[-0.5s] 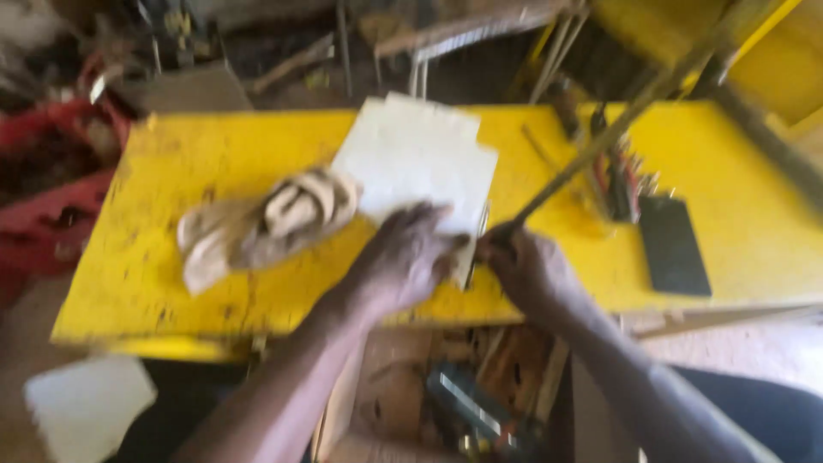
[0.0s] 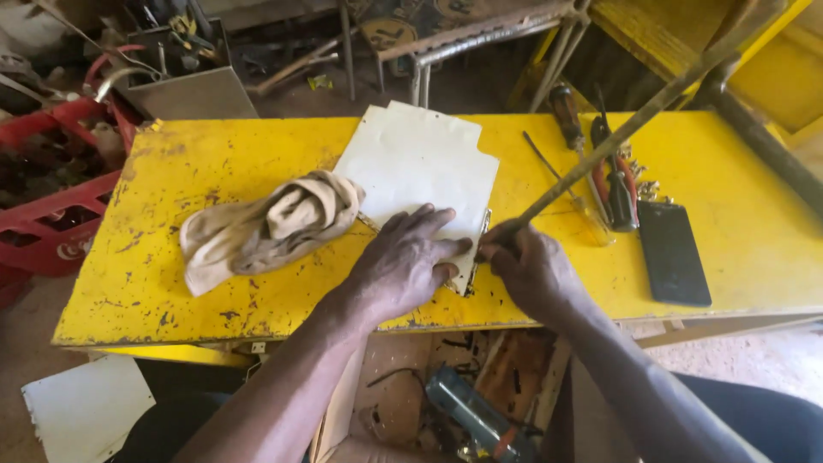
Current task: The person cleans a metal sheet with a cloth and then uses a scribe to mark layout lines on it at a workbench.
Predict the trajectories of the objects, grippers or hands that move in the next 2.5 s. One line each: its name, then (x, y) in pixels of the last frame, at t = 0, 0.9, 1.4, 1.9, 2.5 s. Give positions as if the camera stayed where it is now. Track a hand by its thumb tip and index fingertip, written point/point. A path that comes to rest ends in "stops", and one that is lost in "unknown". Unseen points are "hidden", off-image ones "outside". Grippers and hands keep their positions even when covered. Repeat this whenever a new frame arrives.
long metal scribe rod: (622, 134) (582, 137) (579, 140) (575, 147) (575, 147)
right hand: (481, 253)/(481, 242) (477, 263)/(479, 253) (477, 265)/(479, 251) (474, 267)/(480, 251) (474, 271)/(478, 261)

